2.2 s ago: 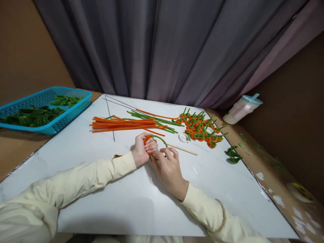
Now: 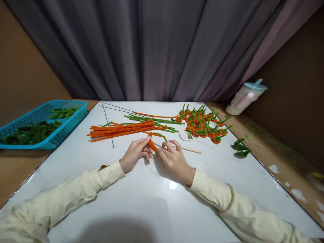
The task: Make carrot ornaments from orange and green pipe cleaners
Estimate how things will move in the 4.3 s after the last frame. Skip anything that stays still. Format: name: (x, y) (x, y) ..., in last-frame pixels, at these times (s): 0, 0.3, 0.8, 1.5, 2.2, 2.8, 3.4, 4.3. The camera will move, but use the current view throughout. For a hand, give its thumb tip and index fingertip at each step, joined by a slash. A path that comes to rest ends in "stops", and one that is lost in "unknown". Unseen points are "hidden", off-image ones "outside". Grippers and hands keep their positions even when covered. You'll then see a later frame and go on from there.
orange and green pipe cleaner carrot: (152, 144) (153, 146) (152, 145) (153, 146) (152, 146) (151, 144) (157, 139) (158, 144)
left hand: (152, 138)/(152, 146) (154, 141)/(153, 147) (152, 138)/(151, 148) (153, 139)/(154, 148) (153, 137)/(151, 148) (150, 135)/(152, 141) (157, 141)/(158, 140) (159, 148)/(161, 142)
right hand: (160, 152)/(160, 156) (161, 154)/(158, 154) (162, 154)/(158, 156) (160, 154)/(157, 156) (158, 154)/(158, 158) (158, 153)/(155, 153) (162, 154)/(157, 157) (165, 147)/(160, 146)

